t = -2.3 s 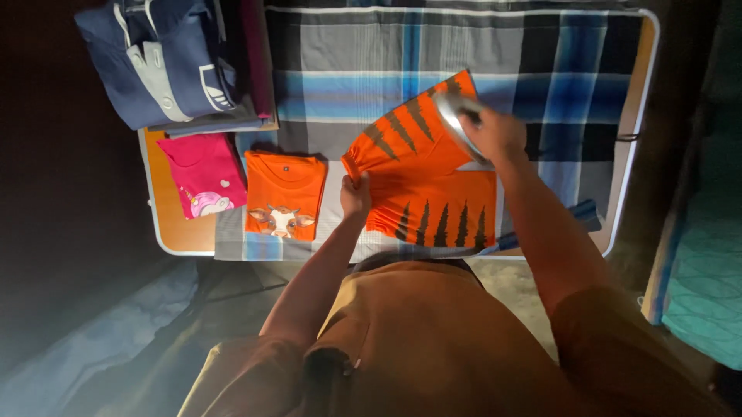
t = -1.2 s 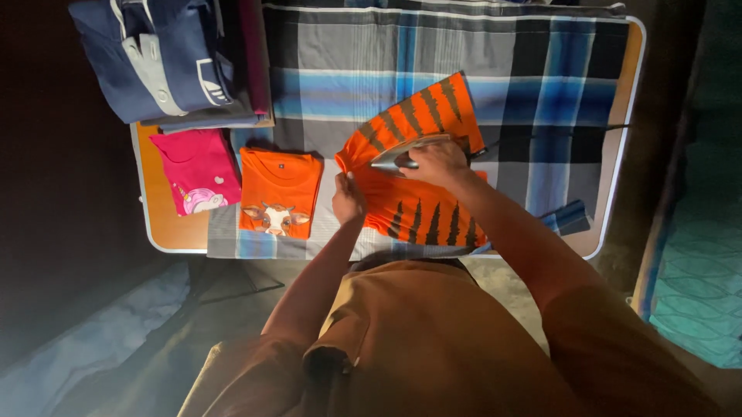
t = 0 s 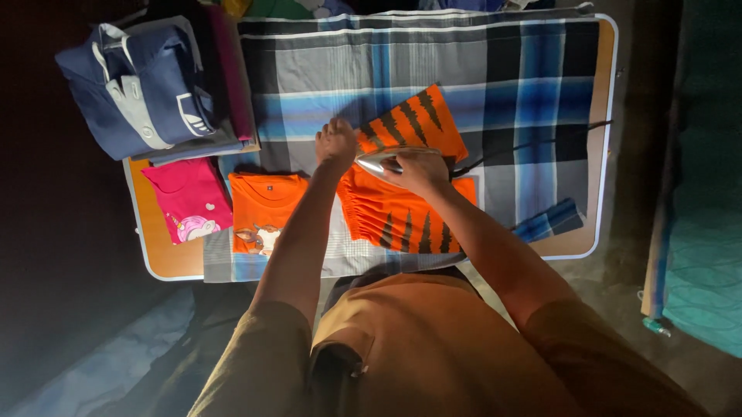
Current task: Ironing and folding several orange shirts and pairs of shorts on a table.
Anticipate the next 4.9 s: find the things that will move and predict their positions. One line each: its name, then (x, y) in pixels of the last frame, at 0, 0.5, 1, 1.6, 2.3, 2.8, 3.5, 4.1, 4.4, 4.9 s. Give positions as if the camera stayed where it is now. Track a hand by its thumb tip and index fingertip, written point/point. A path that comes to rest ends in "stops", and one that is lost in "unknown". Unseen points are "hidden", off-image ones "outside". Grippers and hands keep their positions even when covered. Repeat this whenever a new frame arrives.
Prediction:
silver and black clothes iron: (400, 164) (394, 163) (398, 158) (435, 126) (516, 95) (544, 166) (540, 155) (552, 160) stops
orange tiger-striped shorts: (408, 185) (403, 183) (399, 184) (401, 177) (404, 173) (400, 172) (397, 174) (407, 188) (406, 183) (404, 171)
left hand: (357, 131)/(345, 127) (333, 151)/(319, 150) (335, 165)/(327, 170) (335, 165)/(319, 170) (364, 210)/(351, 207) (355, 218)/(341, 218) (360, 233)/(356, 225) (362, 245)/(363, 231) (360, 241)/(359, 227) (359, 225)/(352, 212)
right hand: (383, 167)/(399, 163) (381, 164)/(398, 162) (376, 170)/(395, 163) (433, 121)/(452, 123) (525, 97)/(532, 112) (555, 182)/(563, 179) (540, 191)/(562, 185) (473, 266)/(473, 249) (461, 261)/(473, 248) (466, 212)/(466, 210)

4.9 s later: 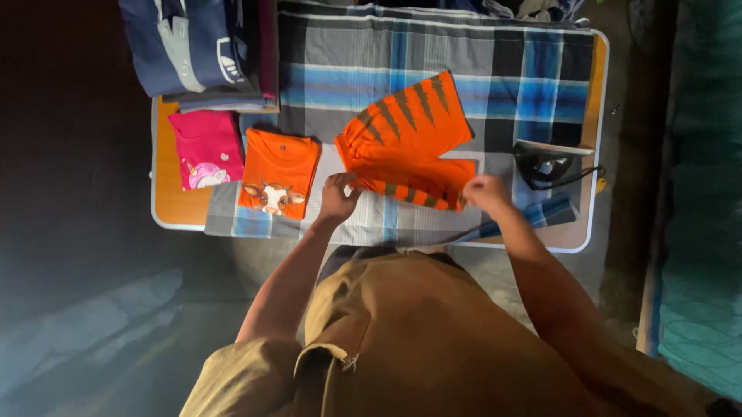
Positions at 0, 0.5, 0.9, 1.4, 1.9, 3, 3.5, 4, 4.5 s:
silver and black clothes iron: (545, 162) (545, 162) (545, 162) (545, 162) (545, 162) (545, 162) (549, 156) (512, 120) (409, 129)
orange tiger-striped shorts: (408, 151) (402, 115) (403, 121) (402, 118) (404, 116) (404, 116) (417, 126) (412, 124) (411, 116)
left hand: (361, 190)/(356, 177) (354, 121)/(331, 115) (354, 144)/(332, 139) (352, 152)/(333, 143) (347, 118)/(339, 116) (381, 139)/(345, 112) (365, 143)/(344, 143) (357, 135)/(347, 155) (356, 138)/(342, 148)
right hand: (464, 191)/(464, 190) (445, 75)/(465, 64) (455, 120)/(468, 126) (460, 115)/(471, 116) (414, 118)/(433, 95) (484, 182)/(504, 176) (542, 164)/(557, 161) (517, 118)/(537, 110) (407, 124)/(424, 123)

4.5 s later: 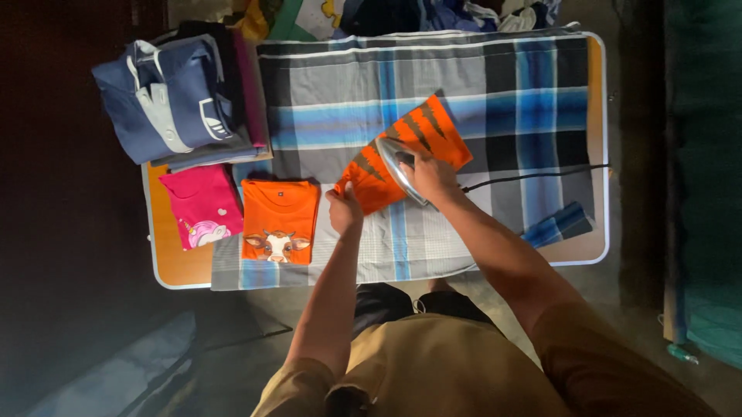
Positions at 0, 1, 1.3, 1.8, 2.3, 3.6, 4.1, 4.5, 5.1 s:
silver and black clothes iron: (403, 168) (435, 131) (398, 159) (384, 171) (358, 184) (412, 183) (448, 174) (465, 164) (485, 155)
left hand: (349, 181)/(337, 191) (377, 188)/(373, 169) (379, 198)/(353, 166) (363, 215)/(342, 188) (339, 200)/(336, 195) (365, 190)/(348, 170) (384, 203)/(353, 172) (371, 199)/(343, 175) (351, 190)/(333, 195)
right hand: (401, 166)/(419, 161) (432, 122)/(453, 127) (397, 157)/(413, 153) (381, 163)/(399, 163) (356, 185)/(371, 181) (407, 183)/(422, 182) (444, 167)/(458, 170) (455, 164)/(470, 164) (485, 150)/(499, 155)

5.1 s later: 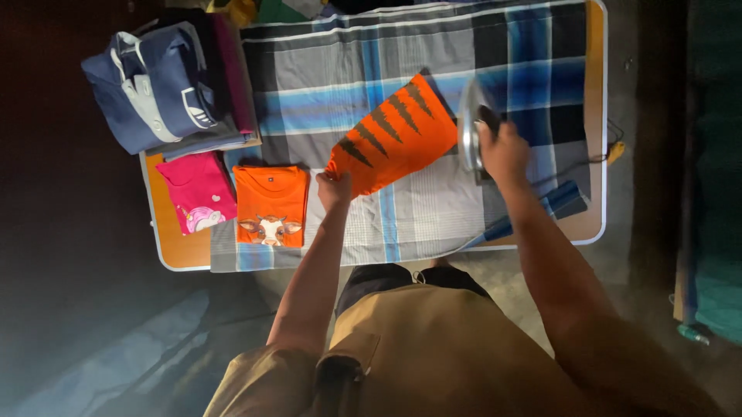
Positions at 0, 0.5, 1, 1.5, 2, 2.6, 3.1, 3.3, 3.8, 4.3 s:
silver and black clothes iron: (478, 131) (564, 147) (572, 147) (575, 122) (584, 140) (564, 177) (550, 168) stops
orange tiger-striped shorts: (392, 138) (409, 118) (415, 112) (418, 113) (424, 102) (396, 137) (380, 139) (382, 138) (388, 137) (378, 117)
left hand: (347, 171)/(329, 177) (422, 95)/(397, 91) (394, 127)/(373, 132) (473, 117)/(466, 84) (456, 102)/(445, 88) (347, 193)/(335, 198) (362, 204)/(356, 193) (362, 204)/(349, 193) (349, 167)/(338, 156) (366, 179)/(359, 174)
right hand: (480, 125)/(496, 131) (567, 143)/(573, 158) (569, 150)/(575, 168) (567, 142)/(574, 137) (562, 164)/(577, 155) (550, 186)/(567, 178) (454, 167)/(462, 173) (444, 126)/(457, 131) (451, 115)/(464, 105) (440, 113)/(451, 120)

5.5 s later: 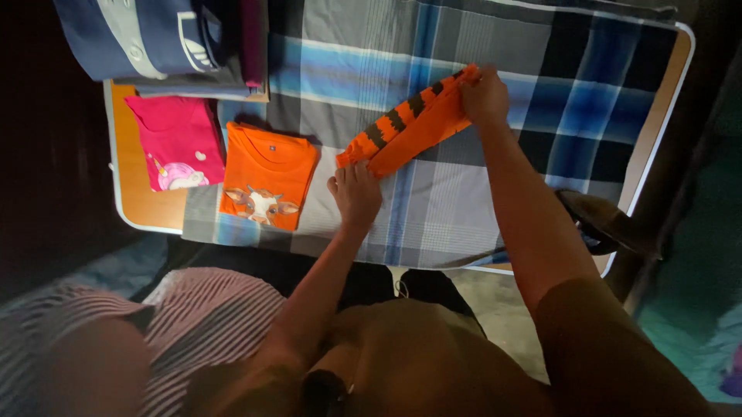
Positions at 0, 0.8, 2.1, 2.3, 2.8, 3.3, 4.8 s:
silver and black clothes iron: (597, 225) (597, 225) (592, 216) (594, 214) (527, 148) (454, 112) (383, 173)
orange tiger-striped shorts: (412, 125) (400, 127) (400, 127) (400, 127) (400, 127) (400, 127) (409, 142)
left hand: (370, 173)/(363, 163) (413, 185)/(381, 158) (410, 175)/(374, 151) (409, 172)/(377, 144) (395, 148)/(363, 124) (390, 149)/(366, 125) (351, 185)/(332, 159)
right hand: (463, 84)/(477, 74) (423, 113)/(451, 75) (582, 225)/(602, 219) (604, 218)/(596, 219) (529, 147)/(551, 148) (454, 103)/(478, 107) (385, 159)/(408, 159)

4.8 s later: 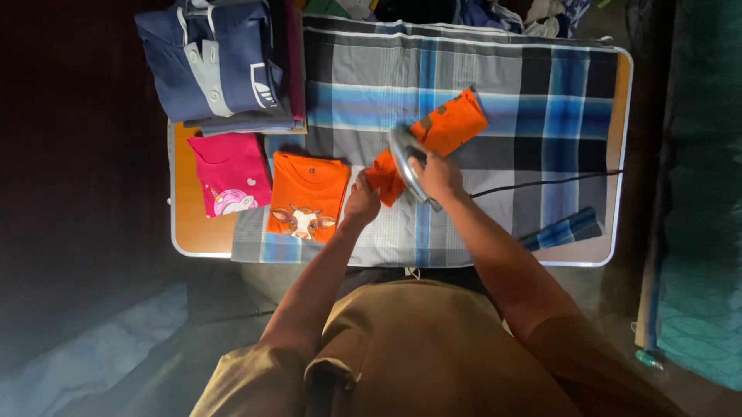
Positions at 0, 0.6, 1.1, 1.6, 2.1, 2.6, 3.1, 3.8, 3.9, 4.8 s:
silver and black clothes iron: (413, 166) (400, 167) (397, 161) (428, 136) (456, 111) (472, 117) (543, 130) (570, 150) (573, 152) (531, 122)
orange tiger-striped shorts: (431, 139) (423, 136) (418, 131) (418, 131) (418, 131) (418, 131) (424, 137) (447, 108) (450, 109) (442, 117)
left hand: (379, 189)/(360, 170) (362, 201)/(348, 175) (358, 176)/(338, 166) (379, 174)/(352, 150) (401, 194)/(393, 162) (396, 184)/(384, 155) (388, 175)/(373, 179) (482, 94)/(453, 94) (466, 93)/(446, 88) (436, 135)/(426, 116)
right hand: (412, 156)/(430, 157) (387, 171)/(402, 164) (381, 166)/(392, 154) (418, 142)/(434, 145) (447, 112)/(461, 115) (464, 121)/(476, 129) (539, 132)/(544, 145) (564, 153)/(564, 162) (564, 157)/(562, 169) (510, 133)/(521, 134)

